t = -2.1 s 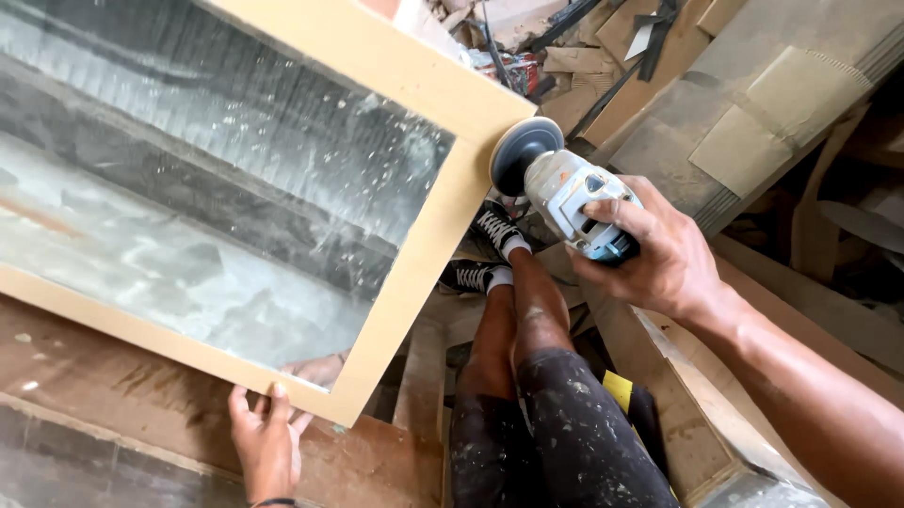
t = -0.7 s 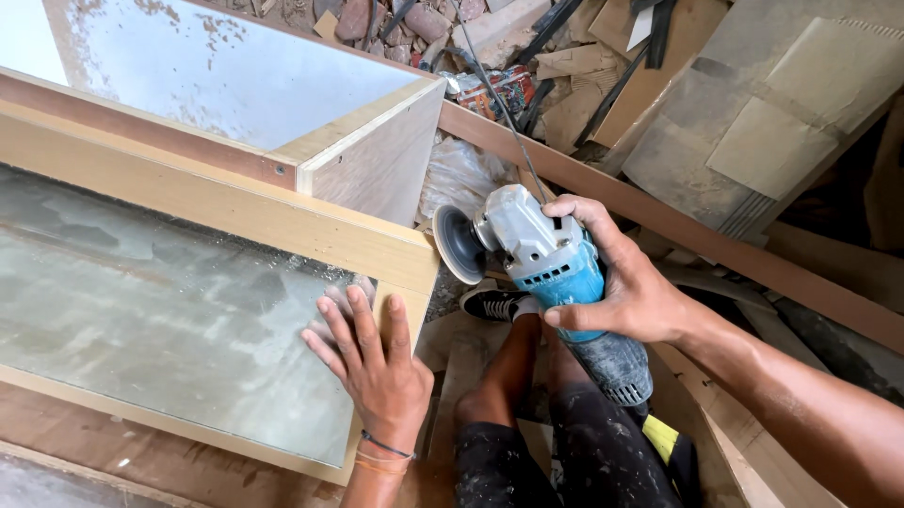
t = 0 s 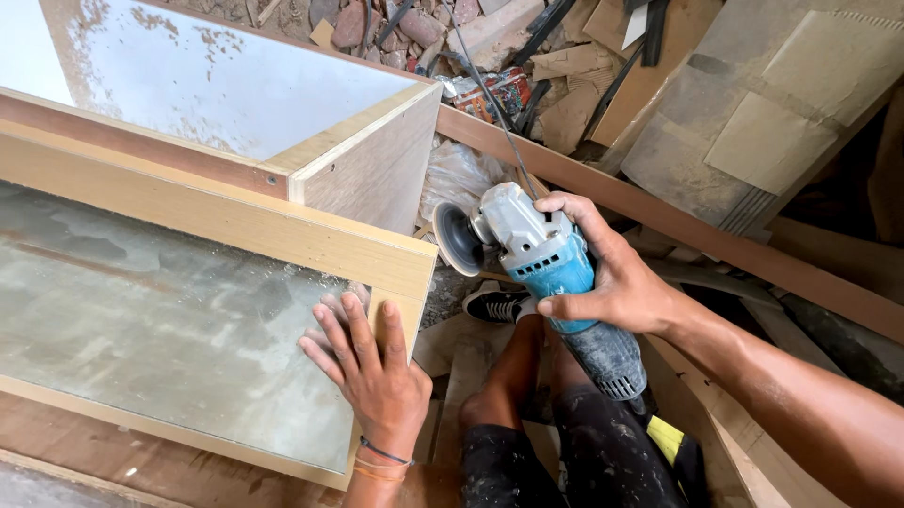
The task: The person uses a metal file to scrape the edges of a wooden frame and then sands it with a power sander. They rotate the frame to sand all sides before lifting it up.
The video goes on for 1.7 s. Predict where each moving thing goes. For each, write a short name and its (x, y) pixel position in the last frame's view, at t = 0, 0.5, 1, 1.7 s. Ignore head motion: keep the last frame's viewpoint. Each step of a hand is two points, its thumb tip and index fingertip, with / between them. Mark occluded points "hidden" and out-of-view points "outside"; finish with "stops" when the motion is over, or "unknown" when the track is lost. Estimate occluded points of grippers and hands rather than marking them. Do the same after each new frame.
teal and silver power sander: (554, 274) (563, 272) (556, 260) (547, 231)
gray power cord: (497, 113) (481, 107) (556, 129) (511, 117)
right hand: (547, 310)/(539, 209) (563, 315)/(551, 207) (561, 328)/(520, 198) (565, 308)/(502, 185)

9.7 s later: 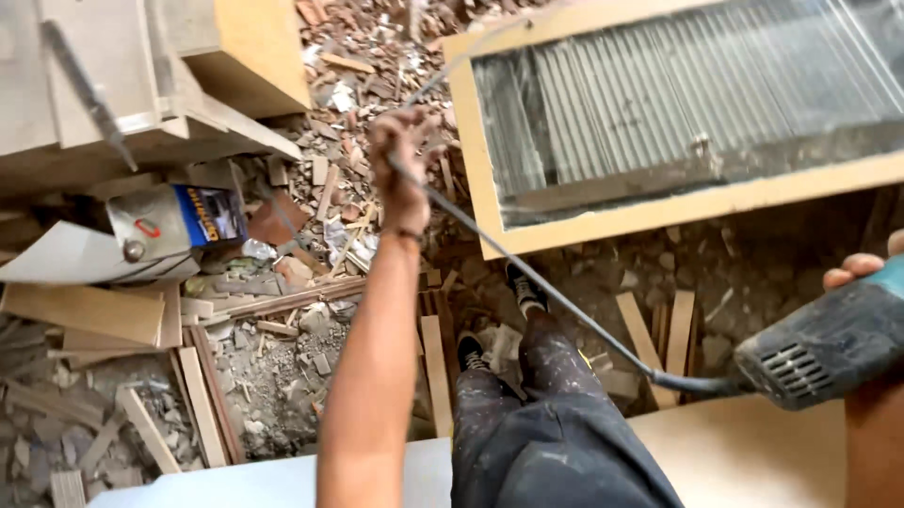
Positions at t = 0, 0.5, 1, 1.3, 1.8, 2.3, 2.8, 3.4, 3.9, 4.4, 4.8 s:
teal and silver power sander: (840, 336) (591, 335) (507, 301) (502, 295) (540, 289) (503, 294) (539, 289) (502, 293) (543, 288) (576, 280) (608, 275)
gray power cord: (466, 223) (432, 289) (454, 274) (461, 267) (466, 264) (466, 262) (467, 262) (468, 257) (483, 251) (513, 240) (540, 231)
left hand: (397, 120)/(414, 126) (445, 293)/(444, 276) (467, 272)/(465, 257) (471, 262)/(475, 249) (482, 264)/(481, 246) (480, 264)/(482, 244) (484, 264)/(483, 243) (481, 262)/(482, 244) (501, 266)/(493, 247) (527, 260)/(526, 246) (554, 253)/(554, 242)
right hand: outside/(887, 270) (569, 349)/(608, 323) (495, 323)/(506, 298) (491, 319)/(504, 291) (519, 309)/(538, 286) (491, 320)/(504, 292) (518, 311)/(537, 288) (493, 324)/(504, 290) (527, 311)/(547, 284) (556, 301)/(581, 277) (586, 295)/(616, 272)

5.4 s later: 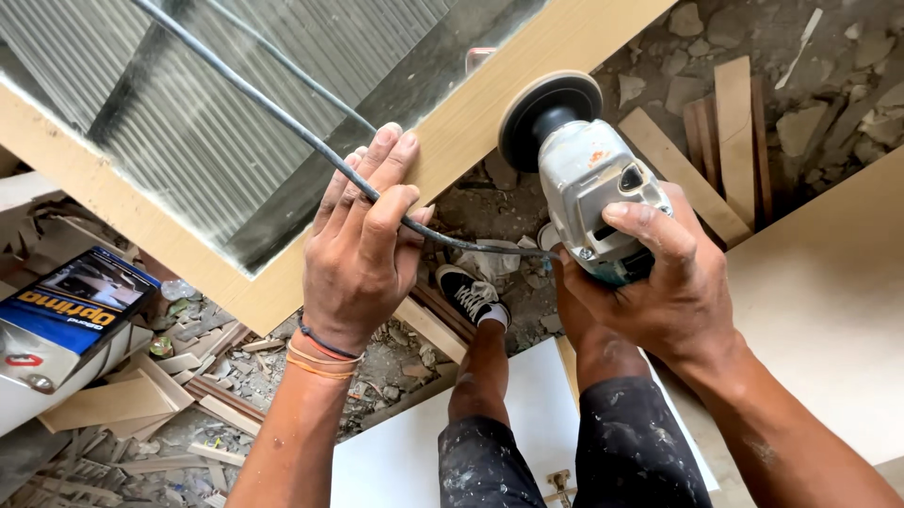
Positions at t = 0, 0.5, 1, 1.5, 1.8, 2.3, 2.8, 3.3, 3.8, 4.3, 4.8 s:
teal and silver power sander: (600, 205) (728, 120) (885, 17) outside outside outside outside outside outside outside outside
gray power cord: (353, 176) (405, 106) (480, 9) outside outside outside outside outside outside outside outside
left hand: (424, 200)/(409, 193) (491, 150)/(474, 113) (567, 86)/(572, 21) (660, 6)/outside outside outside unknown
right hand: (563, 257)/(622, 204) (658, 196)/(777, 106) (769, 125)/outside outside outside outside outside outside outside outside unknown

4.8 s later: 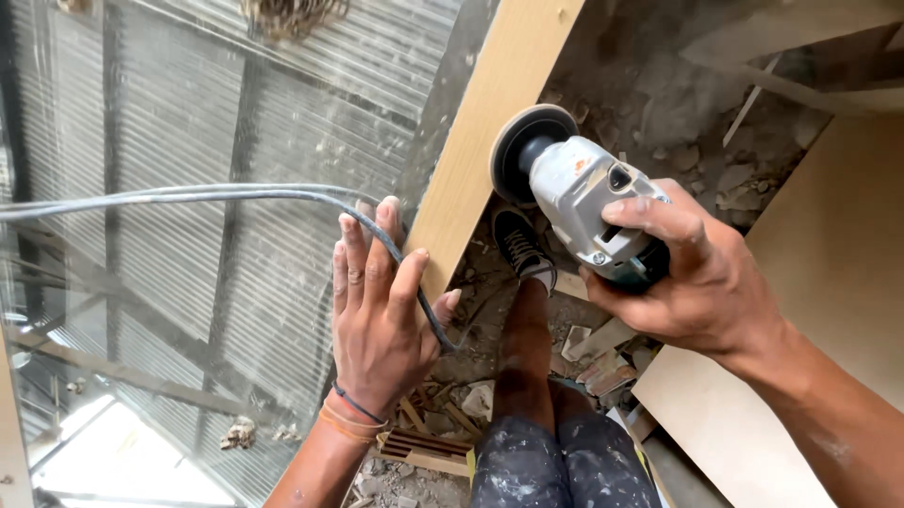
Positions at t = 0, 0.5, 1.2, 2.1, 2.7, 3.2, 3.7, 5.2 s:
teal and silver power sander: (600, 212) (681, 76) outside outside outside outside outside outside
gray power cord: (339, 203) (350, 114) (368, 58) outside outside outside outside outside
left hand: (456, 289)/(419, 245) (476, 222)/(445, 165) (494, 176)/(469, 118) (576, 15)/outside outside outside outside outside
right hand: (586, 283)/(619, 209) (647, 178)/(717, 50) (696, 96)/outside outside outside outside unknown

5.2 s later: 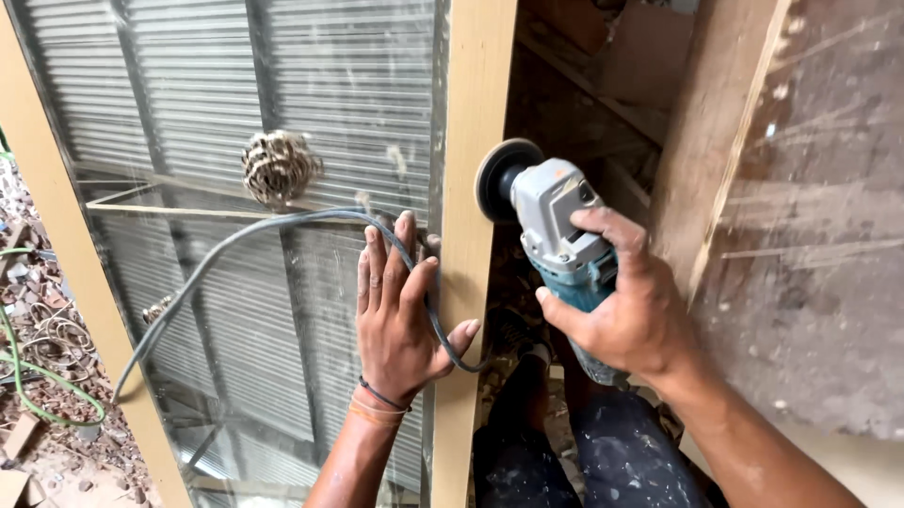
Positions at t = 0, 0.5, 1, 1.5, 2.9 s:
teal and silver power sander: (568, 247) (548, 359) (567, 220) (606, 40) outside
gray power cord: (346, 214) (344, 276) (347, 195) (333, 82) outside
left hand: (477, 319)/(429, 257) (467, 383)/(422, 323) (489, 295)/(434, 228) (497, 181)/(415, 99) (508, 42)/outside
right hand: (545, 299)/(585, 220) (533, 404)/(559, 350) (542, 275)/(587, 183) (571, 108)/outside outside

